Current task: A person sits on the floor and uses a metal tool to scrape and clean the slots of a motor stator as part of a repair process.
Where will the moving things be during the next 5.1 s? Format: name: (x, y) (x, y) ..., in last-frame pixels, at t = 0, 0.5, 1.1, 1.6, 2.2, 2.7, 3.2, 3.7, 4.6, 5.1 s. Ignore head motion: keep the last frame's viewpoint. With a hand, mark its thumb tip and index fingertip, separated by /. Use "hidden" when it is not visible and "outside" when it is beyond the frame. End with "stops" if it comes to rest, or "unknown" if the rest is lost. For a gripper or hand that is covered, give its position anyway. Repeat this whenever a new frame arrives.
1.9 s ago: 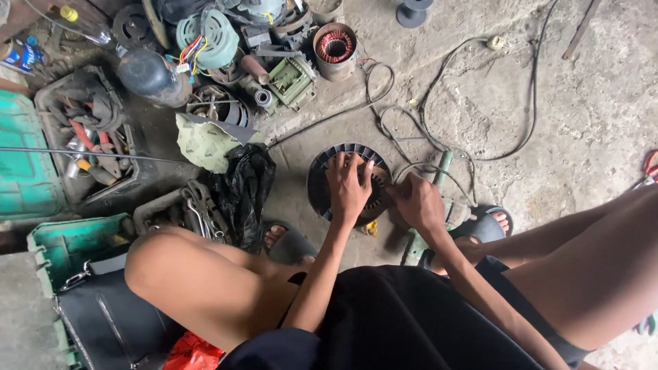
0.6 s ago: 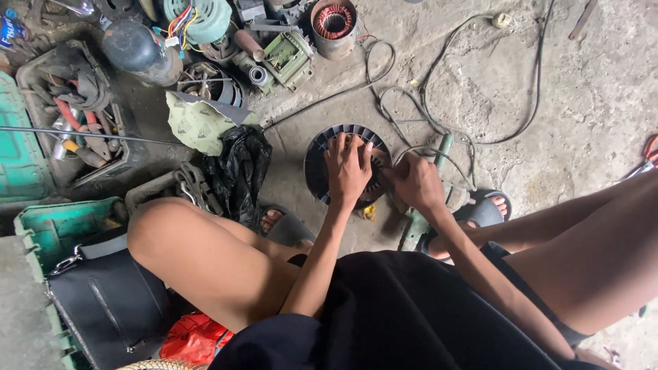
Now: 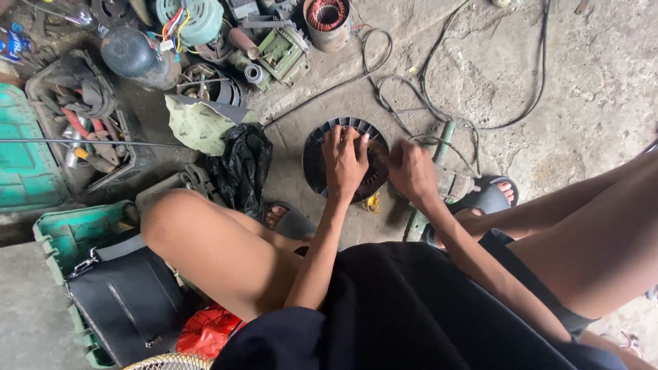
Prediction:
dark folded sandpaper piece: (379, 152) (383, 157) (378, 153) (456, 134) (476, 134) (472, 132) (466, 137) (400, 169) (360, 153) (373, 159)
left hand: (366, 138)/(358, 144) (359, 138)/(355, 144) (352, 136)/(351, 144) (368, 143)/(352, 142) (379, 142)/(356, 143) (383, 151)/(353, 141) (383, 150)/(347, 132) (345, 132)/(345, 143) (343, 145)/(345, 152) (334, 144)/(338, 150)
right hand: (379, 159)/(393, 161) (380, 156)/(393, 158) (377, 150)/(387, 146) (442, 125)/(454, 119) (467, 115)/(482, 113) (463, 116)/(480, 113) (456, 121)/(472, 118) (391, 159)/(401, 152) (361, 149)/(370, 144) (371, 148)/(378, 144)

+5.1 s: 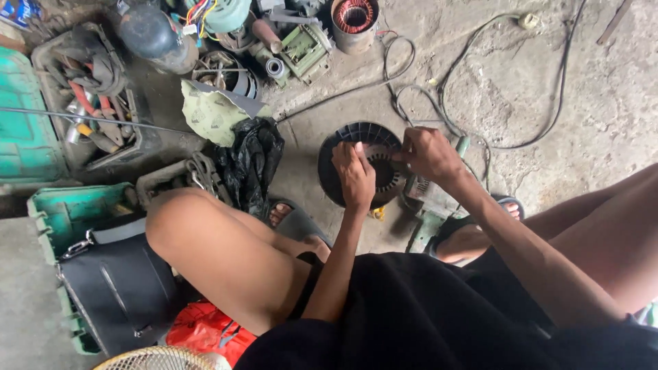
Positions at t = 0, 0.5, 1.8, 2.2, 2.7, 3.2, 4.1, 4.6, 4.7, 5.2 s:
slotted metal motor stator: (377, 173) (383, 166) (388, 164) (387, 161) (389, 162) (375, 161) stops
dark folded sandpaper piece: (397, 159) (465, 144) (474, 147) (476, 140) (476, 143) (472, 144) (396, 161) stops
left hand: (361, 140)/(363, 146) (411, 159)/(377, 142) (399, 165)/(378, 119) (410, 191)/(402, 144) (403, 199)/(393, 129) (405, 182)/(361, 127) (358, 143)/(356, 141) (361, 148)/(355, 145) stops
right hand: (396, 148)/(403, 145) (455, 138)/(469, 132) (472, 130)/(486, 126) (473, 128)/(485, 124) (473, 131)/(484, 125) (468, 131)/(480, 127) (397, 155)/(406, 147) stops

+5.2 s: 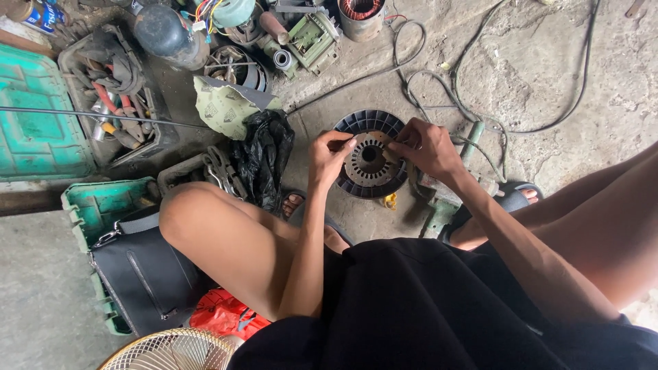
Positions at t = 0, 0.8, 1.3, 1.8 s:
dark folded sandpaper piece: (391, 153) (387, 150) (380, 145) (399, 163)
right hand: (390, 148)/(401, 141) (388, 148)/(398, 144) (378, 140)/(388, 135) (396, 157)/(411, 152)

